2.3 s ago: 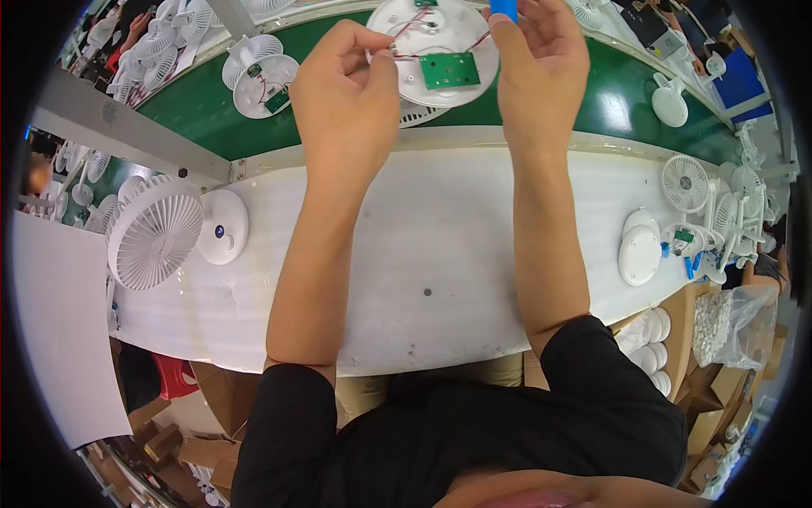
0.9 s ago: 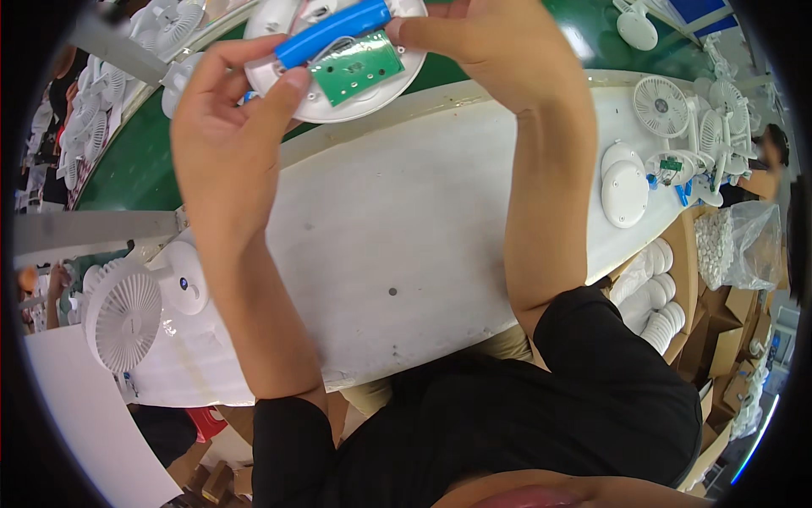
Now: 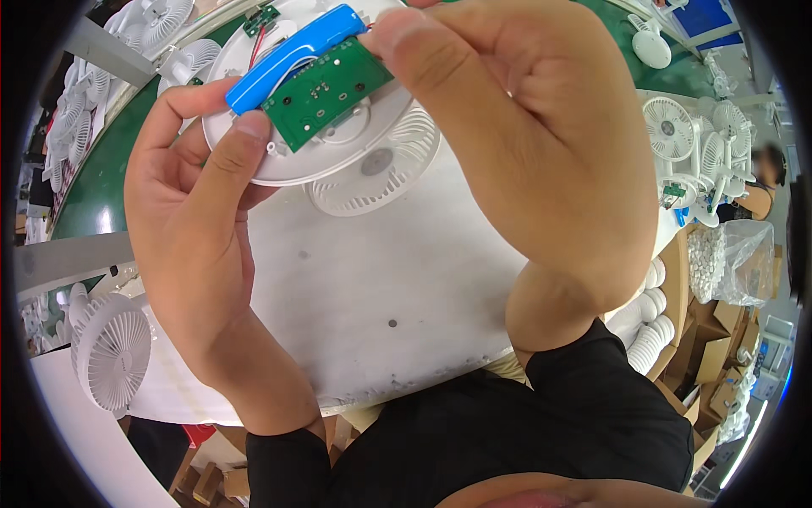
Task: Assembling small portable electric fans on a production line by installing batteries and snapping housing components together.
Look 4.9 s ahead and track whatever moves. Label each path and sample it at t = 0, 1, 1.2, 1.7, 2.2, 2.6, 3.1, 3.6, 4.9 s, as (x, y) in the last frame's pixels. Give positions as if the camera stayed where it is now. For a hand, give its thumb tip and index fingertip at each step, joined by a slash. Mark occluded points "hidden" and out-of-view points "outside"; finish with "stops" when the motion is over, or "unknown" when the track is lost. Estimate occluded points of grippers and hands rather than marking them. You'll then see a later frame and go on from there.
white desk fan: (317, 102) (356, 140) (374, 147) (494, 156) (401, 132) (427, 485) (299, 483) (306, 105) (344, 201)
white desk fan: (190, 66) (190, 66) (190, 66) (190, 66) (190, 66) (266, 47) (487, 163) (492, 188) (492, 188)
white round base cover: (615, 195) (615, 195) (615, 195) (615, 195) (615, 195) (615, 195) (615, 195) (578, 185) (367, 286)
blue cylindrical battery: (294, 58) (335, 80) (348, 83) (473, 88) (416, 140) (433, 497) (252, 506) (306, 102) hidden
left hand: (243, 124)/(232, 93) (231, 174)/(229, 93) (240, 190)/(227, 101) (301, 218)/(272, 102) (341, 226)/(316, 117) (354, 475)/(394, 473) outside/(190, 492) (256, 127)/(259, 89) (279, 304)/(270, 170)
right hand: (387, 64)/(412, 99) (626, 138)/(586, 162) (501, 94)/(451, 126) (747, 166)/(648, 126) (718, 21)/outside (301, 74)/(316, 3) (496, 229)/(534, 180) (595, 187)/(615, 188) (422, 273)/(450, 165)

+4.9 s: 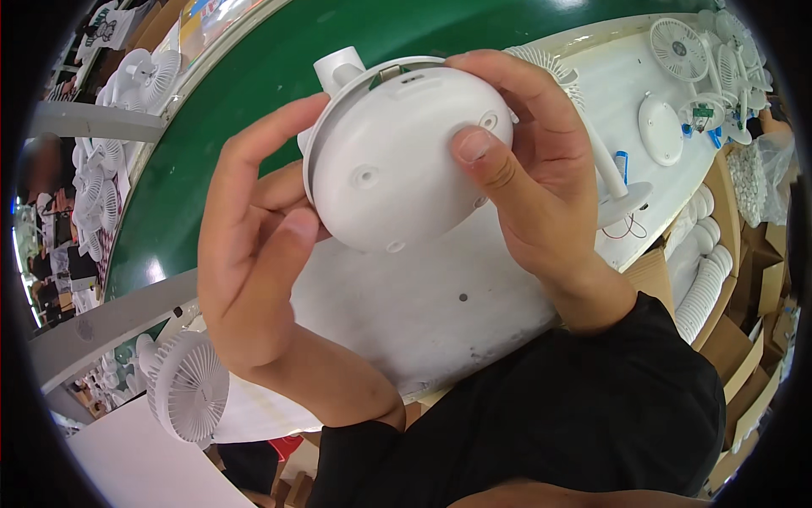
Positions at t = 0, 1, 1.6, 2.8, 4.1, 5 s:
white desk fan: (374, 108) (407, 155) (349, 80) (340, 96) (365, 68) (369, 88)
white round base cover: (409, 163) (426, 244) (295, 252) (344, 390) (364, 205) (384, 348)
left hand: (333, 222)/(306, 106) (398, 293)/(343, 196) (172, 245)/(220, 180) (123, 322)/(188, 223) (136, 183)/(202, 104) (133, 199)/(180, 110)
right hand: (456, 154)/(452, 63) (423, 267)/(418, 181) (341, 164)/(272, 97) (359, 265)/(218, 161) (359, 206)/(261, 105) (359, 246)/(239, 132)

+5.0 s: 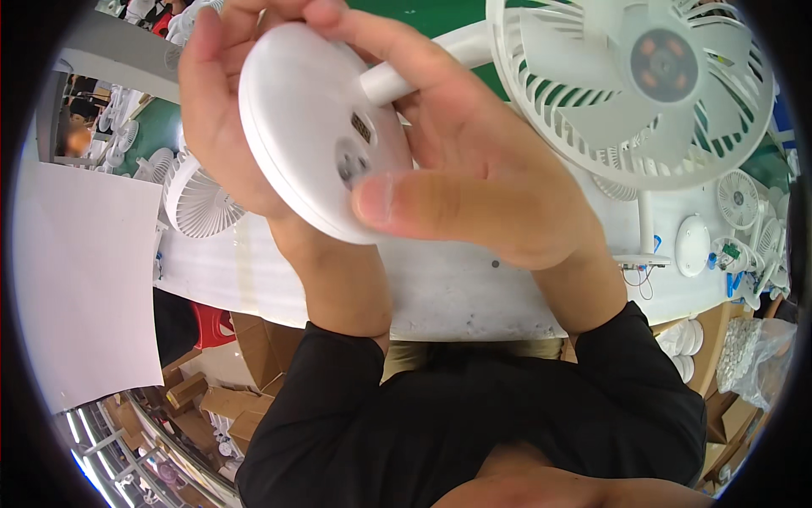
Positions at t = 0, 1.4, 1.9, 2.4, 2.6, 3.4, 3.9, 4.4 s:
white desk fan: (463, 63) (401, 23) (525, 19) (641, 65) stops
white desk fan: (643, 218) (643, 218) (643, 218) (643, 218) (659, 234) (481, 58) (496, 82) (515, 88)
white round base cover: (285, 165) (367, 102) hidden hidden hidden hidden hidden hidden
blue cylindrical battery: (656, 244) (656, 244) (656, 244) (656, 244) (627, 266) (525, 128) (560, 151) (560, 143)
left hand: (209, 25)/outside (229, 45)/(289, 24) (391, 21)/(426, 30) (393, 50)/(428, 55) (464, 109)/(485, 107) (442, 52)/(437, 38) (462, 68)/(469, 31) (466, 79)/(489, 62)
right hand: (364, 178)/(330, 30) (390, 137)/(353, 37) (490, 36)/(498, 6) (625, 237)/(626, 205) (606, 224)/(598, 192) (514, 55)/(500, 18) (506, 58)/(494, 51) (525, 39)/(522, 32)

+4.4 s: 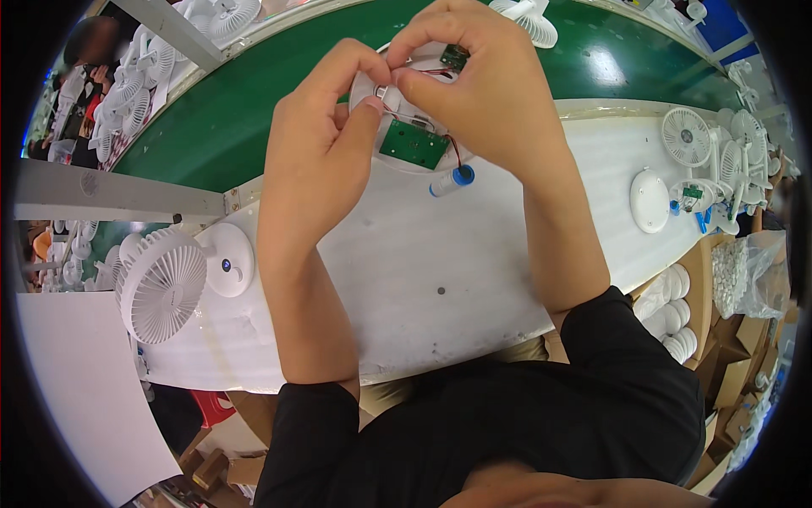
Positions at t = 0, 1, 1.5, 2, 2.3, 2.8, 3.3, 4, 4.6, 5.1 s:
white desk fan: (412, 112) (392, 62) (393, 63) (365, 60) (352, 66) (330, 50) (389, 67) (453, 81) (428, 16) (465, 2)
white round base cover: (650, 201) (650, 201) (650, 201) (650, 201) (650, 201) (650, 201) (627, 170) (463, 89) (445, 50) (473, 107)
blue cylindrical battery: (452, 180) (430, 110) (391, 54) (363, 45) (356, 50) (338, 44) (400, 67) hidden hidden hidden
left hand: (366, 113)/(383, 90) (333, 80)/(346, 64) (361, 74)/(355, 65) (330, 66)/(312, 67) (292, 75)/(278, 74) (269, 53)/(277, 50) (328, 72)/(332, 39) (396, 94)/(391, 42) (408, 88)/(377, 26) (432, 162)/(365, 41)
right hand: (413, 55)/(410, 49) (469, 81)/(442, 48) (451, 32)/(454, 37) (411, 57)/(396, 34) (388, 70)/(379, 47) (627, 121)/(632, 134) (610, 172)/(631, 168) (501, 44)/(488, 20) (481, 78)/outside (491, 180)/(549, 20)

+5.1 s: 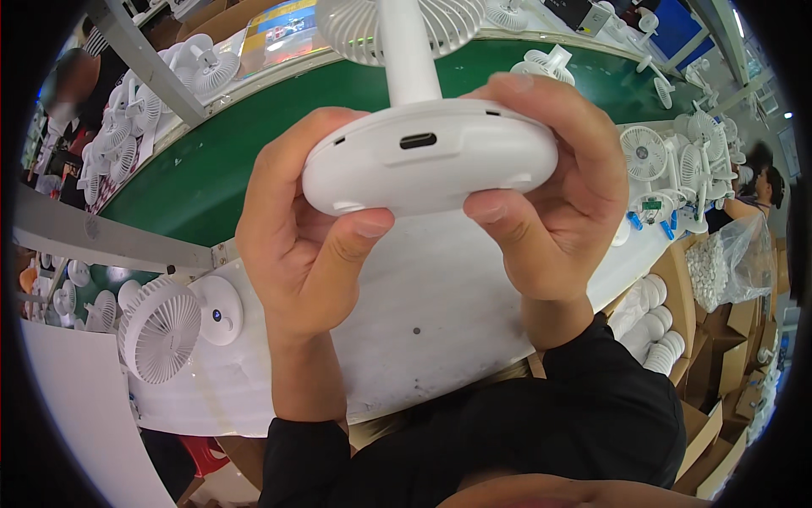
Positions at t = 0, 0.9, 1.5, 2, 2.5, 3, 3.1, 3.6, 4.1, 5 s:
white desk fan: (416, 102) (390, 190) (377, 224) (352, 231) (367, 228) (364, 217) (371, 210) (359, 212) (397, 229) (409, 207)
white round base cover: (429, 175) (370, 259) (322, 264) (283, 291) (281, 297) (273, 305) (262, 298) (277, 320) (323, 318) (324, 303)
left hand: (400, 220)/(339, 118) (264, 185)/(305, 190) (196, 216)/(272, 170) (127, 240)/(203, 208) (158, 335)/(291, 263) (108, 387)/(253, 275) (94, 301)/(243, 197) (78, 365)/(243, 283) (210, 359)/(364, 300) (145, 382)/(295, 226)
right hand: (450, 231)/(485, 96) (369, 272)/(371, 221) (350, 257)/(308, 188) (346, 309)/(285, 196) (347, 316)/(283, 216) (325, 332)/(268, 195) (352, 330)/(277, 189) (336, 364)/(263, 185) (371, 359)/(294, 176) (360, 346)/(305, 116)

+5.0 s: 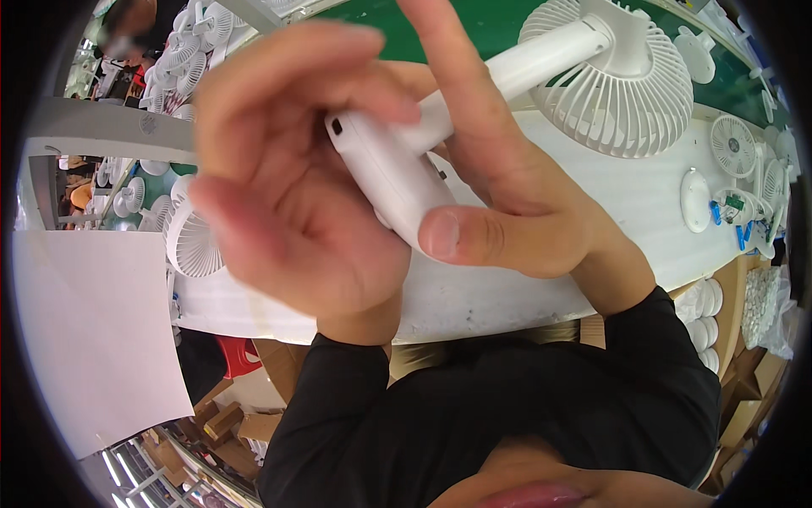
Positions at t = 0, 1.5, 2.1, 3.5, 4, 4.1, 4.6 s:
white desk fan: (482, 95) (623, 44) stops
white desk fan: (736, 174) (736, 174) (726, 160) (476, 123) (471, 103) (479, 92) (481, 107)
left hand: (159, 235)/(351, 79) (214, 72)/(236, 70) (289, 71)/(313, 75) (457, 132)/(454, 113) (429, 68)/(424, 44) (439, 66)/(433, 29) (457, 67)/(454, 16)
right hand: (404, 241)/outside (735, 132)/(737, 119) (739, 169)/(731, 173) (445, 12)/(464, 30) (471, 60)/(479, 60) (475, 49)/(478, 46) (471, 61)/(457, 53)

